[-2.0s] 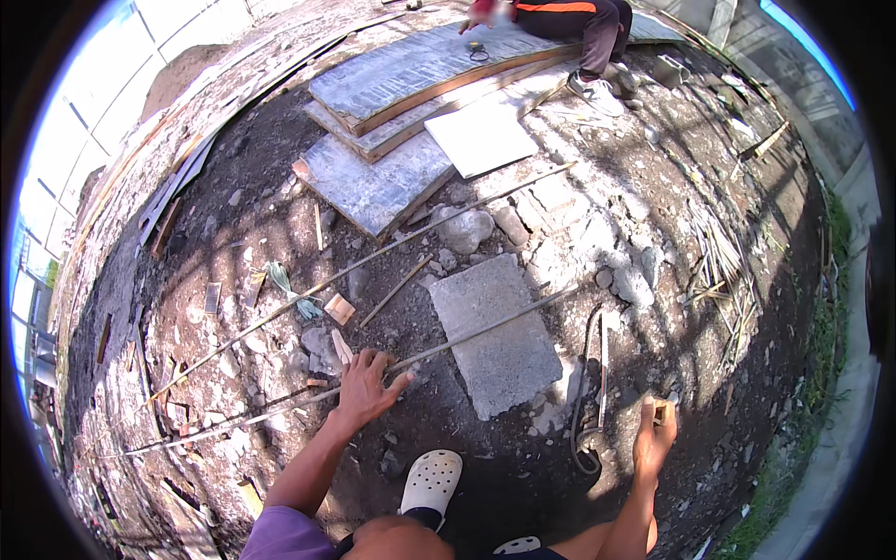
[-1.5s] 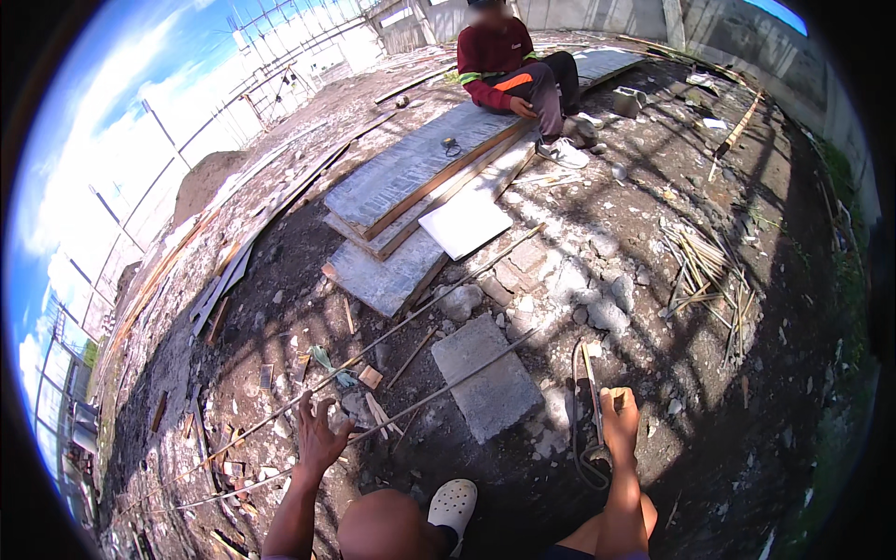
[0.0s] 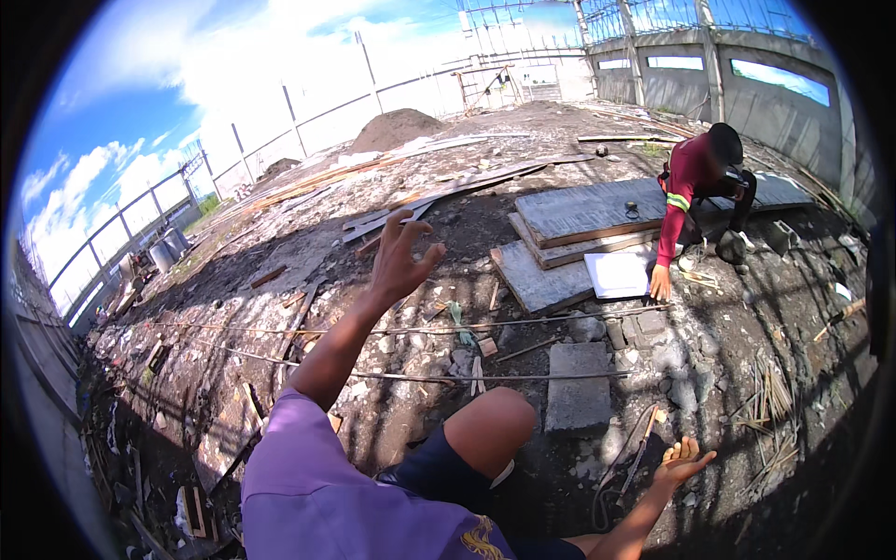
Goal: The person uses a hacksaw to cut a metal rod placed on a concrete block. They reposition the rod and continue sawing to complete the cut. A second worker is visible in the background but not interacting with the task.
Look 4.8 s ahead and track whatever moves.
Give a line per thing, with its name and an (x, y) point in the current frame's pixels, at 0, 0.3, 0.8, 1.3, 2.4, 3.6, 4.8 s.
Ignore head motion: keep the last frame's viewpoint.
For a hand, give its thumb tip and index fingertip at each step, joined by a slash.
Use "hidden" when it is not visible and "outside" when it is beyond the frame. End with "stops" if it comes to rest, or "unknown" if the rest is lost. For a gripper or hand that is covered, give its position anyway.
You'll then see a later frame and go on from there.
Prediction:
left hand: (442, 255)/(430, 232) (528, 316)/(522, 292) (729, 412)/(746, 394) (791, 415)/(796, 400) (502, 346)/(499, 343) unknown
right hand: (715, 453)/(693, 440) (712, 471)/(689, 461) (715, 459)/(686, 447) (706, 465)/(682, 455) (699, 495)/(675, 498) (652, 479)/(635, 487) (642, 481)/(629, 488)

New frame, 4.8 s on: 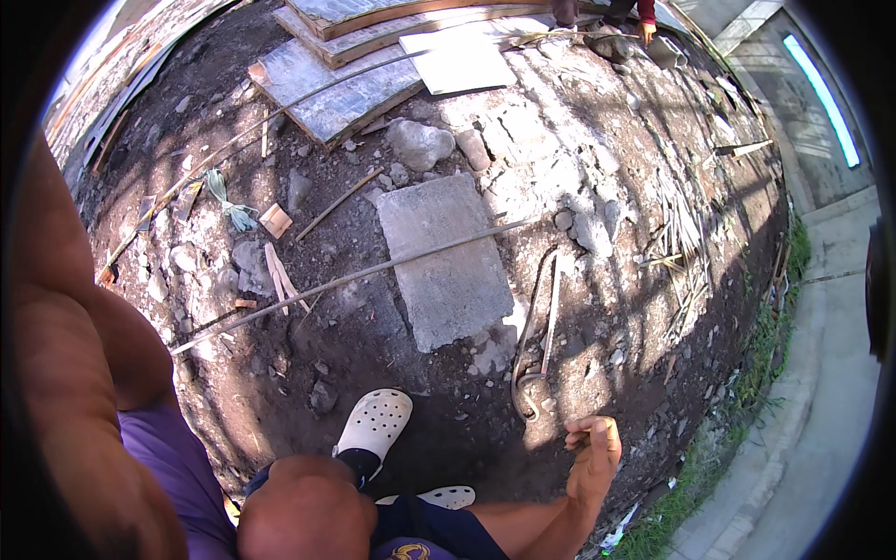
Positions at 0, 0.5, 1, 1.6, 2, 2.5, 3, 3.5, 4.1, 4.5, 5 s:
long metal rod: (316, 290) (316, 290) (316, 290) (316, 290) (316, 290) (316, 290) (316, 290) (316, 290) (314, 281) (311, 277) (299, 283)
short rusty rod piece: (339, 203) (339, 203) (339, 203) (339, 203) (344, 202) (327, 177) (338, 149) (403, 196) (484, 224) stops
right hand: (603, 422)/(585, 427) (603, 422)/(585, 428) (605, 422)/(586, 428) (524, 425)/(529, 429) (509, 426)/(517, 424) (503, 425)/(514, 423) (503, 425)/(512, 420) (506, 434)/(519, 426) (502, 432)/(517, 419) (491, 427)/(504, 415) (492, 425)/(506, 411)

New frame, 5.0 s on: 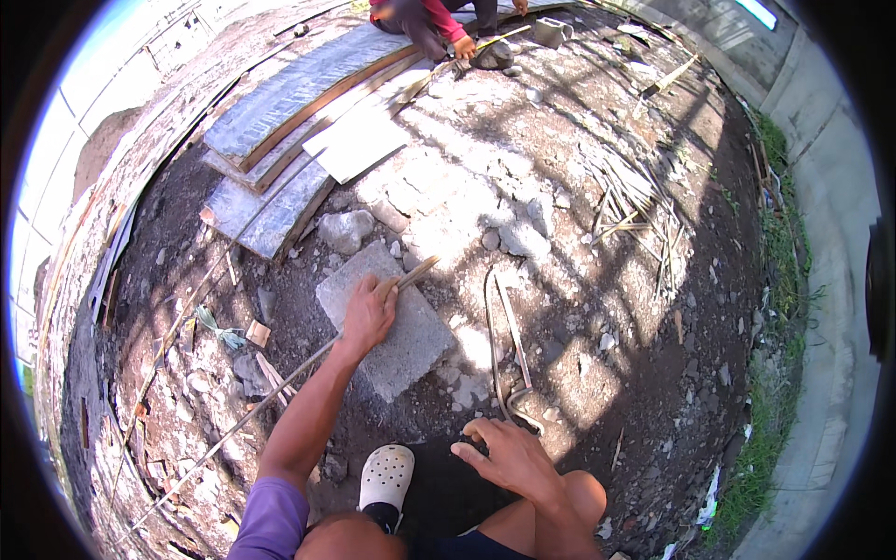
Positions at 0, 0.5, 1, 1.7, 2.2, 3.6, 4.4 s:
right hand: (457, 449)/(474, 433) (455, 452)/(471, 433) (460, 462)/(473, 437) (465, 451)/(476, 422) (477, 452)/(494, 428) (575, 419)/(596, 421) (577, 421)/(599, 425)

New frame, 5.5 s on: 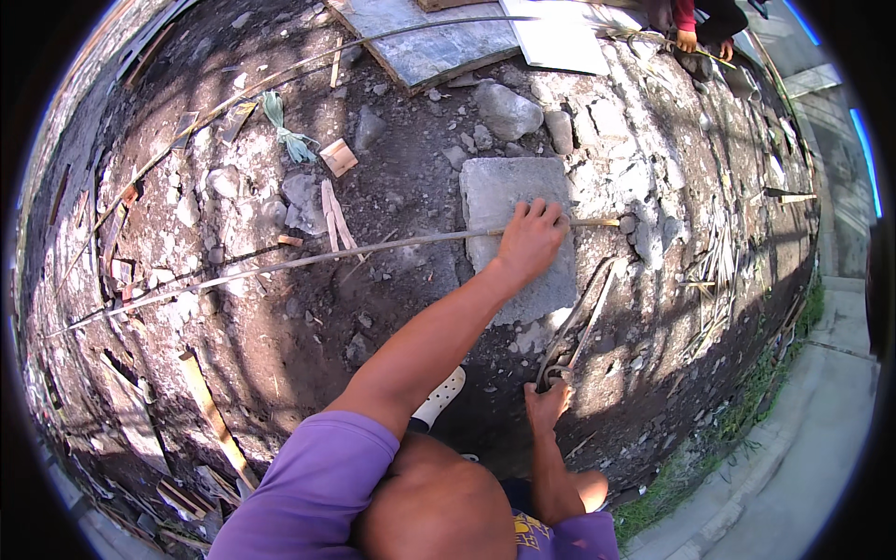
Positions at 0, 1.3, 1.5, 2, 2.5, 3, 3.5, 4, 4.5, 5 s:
hacksaw: (581, 322) (651, 286) (651, 286) (651, 286) (651, 286) (651, 286) (651, 286) (651, 286) (651, 286) (657, 326)
long metal rod: (356, 251) (381, 246) (376, 247) (384, 245) (378, 247) (376, 247) (376, 246) (382, 251) stops
short rusty rod piece: (574, 221) (566, 222) (560, 223) (562, 225) (553, 226) (553, 225) (560, 222) (550, 218) (548, 213) (545, 211)
left hand: (553, 236)/(558, 227) (546, 234)/(553, 222) (546, 235)/(553, 223) (540, 239)/(552, 225) (530, 239)/(541, 224) (534, 235)/(540, 224) (537, 231)/(539, 220) (536, 222)/(537, 212) (534, 218)/(533, 207) (530, 215)/(530, 204)
right hand: (536, 386)/(554, 382) (610, 217)/(593, 216) (608, 222)/(594, 221) (602, 222)/(591, 224) (592, 220)/(582, 225) (597, 229)/(584, 233) (563, 376)/(571, 381) (567, 356)/(587, 356) stops

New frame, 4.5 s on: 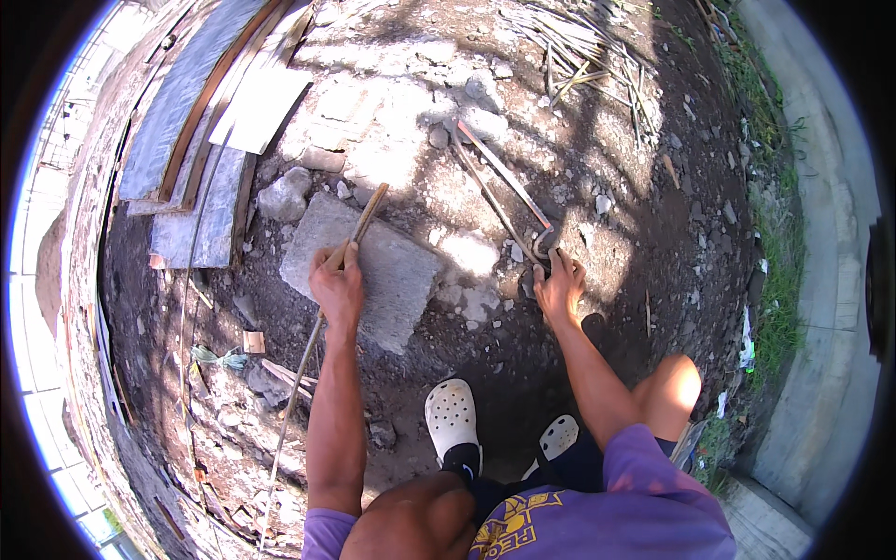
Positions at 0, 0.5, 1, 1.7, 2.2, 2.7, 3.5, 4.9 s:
hacksaw: (505, 192) (505, 192) (519, 222) (362, 409) (322, 346) (327, 335) (347, 354) (298, 323)
short rusty rod piece: (358, 230) (357, 229) (370, 222) (390, 207) stops
left hand: (352, 246)/(346, 239) (350, 247)/(344, 240) (359, 244)/(355, 237) (375, 244)/(379, 240) (376, 246)/(378, 238) (374, 247)/(375, 244) (384, 241)/(386, 240) (378, 237)/(381, 235)
right hand: (539, 269)/(553, 251) (538, 270)/(551, 251) (559, 281)/(569, 276) (487, 424)/(503, 419) (419, 374)/(439, 375) (430, 371)/(450, 375) (456, 384)/(473, 391) (388, 358)/(406, 353)

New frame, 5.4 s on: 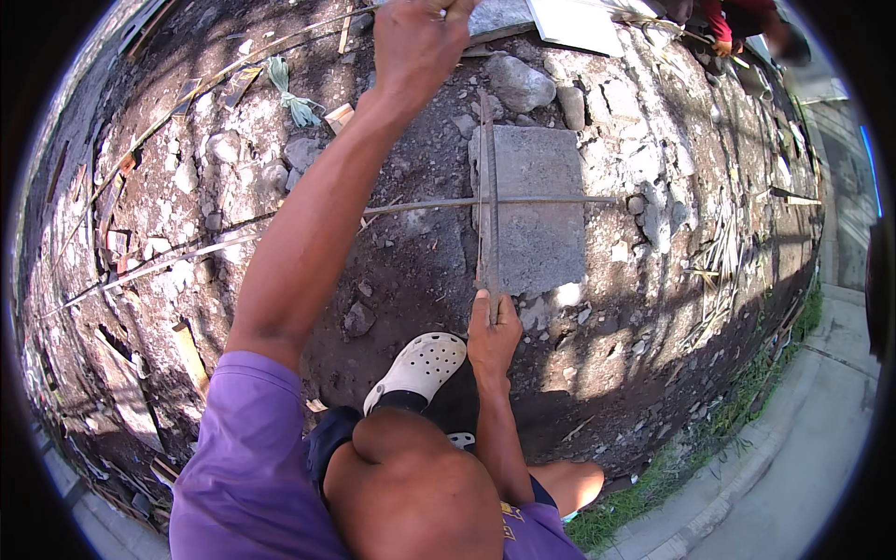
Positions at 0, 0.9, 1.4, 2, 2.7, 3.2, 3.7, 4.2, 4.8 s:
hacksaw: (490, 203) (493, 197) (483, 199) (492, 214) (490, 217) (494, 270) (485, 190) (485, 189) (487, 214)
long metal rod: (371, 210) (363, 213) (360, 215) stops
short rusty rod piece: (442, 13) (359, 97) stops
left hand: (479, 11)/outside (466, 200)/(448, 208) (467, 199)/(454, 211) (472, 207)/(459, 220) (475, 205)/(457, 217) (475, 206)/(458, 215) (467, 203)/(461, 214) (447, 198)/(431, 215) (443, 197)/(426, 220)
right hand: (482, 294)/(485, 316) (496, 289)/(493, 316) (502, 286)/(491, 325) (514, 306)/(500, 349) (508, 314)/(495, 352) (504, 360)/(491, 394) (497, 273)/(490, 317) (499, 272)/(491, 317) (497, 300)/(489, 334)

